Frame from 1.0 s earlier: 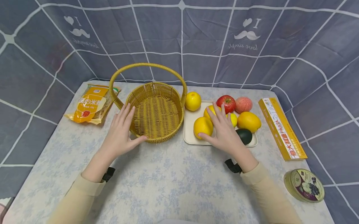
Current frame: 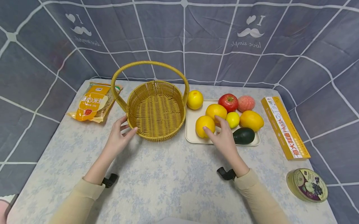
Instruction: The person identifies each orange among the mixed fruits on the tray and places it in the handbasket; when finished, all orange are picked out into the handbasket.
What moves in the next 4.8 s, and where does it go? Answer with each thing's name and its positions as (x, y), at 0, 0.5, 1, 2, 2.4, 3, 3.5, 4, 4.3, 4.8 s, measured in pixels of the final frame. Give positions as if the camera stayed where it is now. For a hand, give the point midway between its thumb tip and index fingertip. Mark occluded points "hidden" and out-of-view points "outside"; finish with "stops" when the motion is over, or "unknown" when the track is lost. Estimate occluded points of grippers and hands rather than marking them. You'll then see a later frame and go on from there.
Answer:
orange: (205, 126) (205, 126) (205, 127) (187, 115) (170, 109) (164, 106) (165, 104) (168, 102) stops
right hand: (208, 122) (206, 124) (206, 125) (188, 112) (170, 106) (162, 104) (162, 103) (163, 103) (169, 109) (204, 112)

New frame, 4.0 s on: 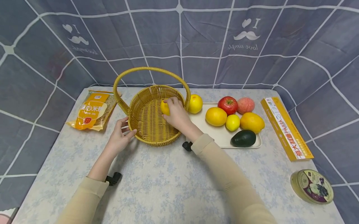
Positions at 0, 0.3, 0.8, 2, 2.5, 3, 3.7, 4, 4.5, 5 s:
orange: (216, 116) (216, 116) (216, 116) (214, 116) (211, 119) (208, 119) (189, 120) (173, 122) (166, 122) (164, 123)
right hand: (162, 108) (169, 114) (203, 116) (212, 113) (209, 118) (205, 118) (186, 119) (171, 121) (162, 120) (162, 122)

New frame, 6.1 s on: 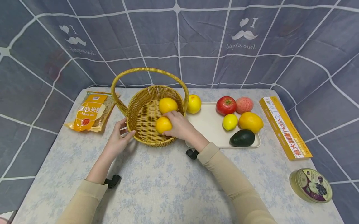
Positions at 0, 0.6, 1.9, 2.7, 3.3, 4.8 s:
orange: (251, 123) (251, 123) (251, 123) (249, 121) (251, 121) (181, 125)
right hand: (161, 125) (172, 122) (254, 112) (249, 117) (250, 117) (179, 122)

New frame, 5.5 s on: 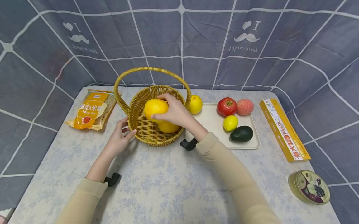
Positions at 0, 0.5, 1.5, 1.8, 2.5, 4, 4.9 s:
orange: (156, 110) (144, 102) (147, 113) stops
right hand: (152, 107) (140, 99) (141, 107) (136, 99) (164, 113) (194, 102) (197, 104)

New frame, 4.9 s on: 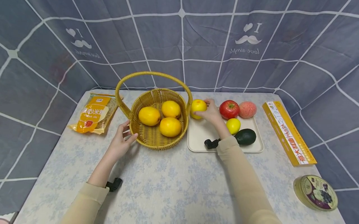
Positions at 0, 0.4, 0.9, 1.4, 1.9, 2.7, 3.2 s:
round yellowish orange: (199, 109) (202, 110) (193, 117) (161, 126) (149, 129) stops
right hand: (198, 106) (203, 107) (194, 114) (161, 124) (148, 128) stops

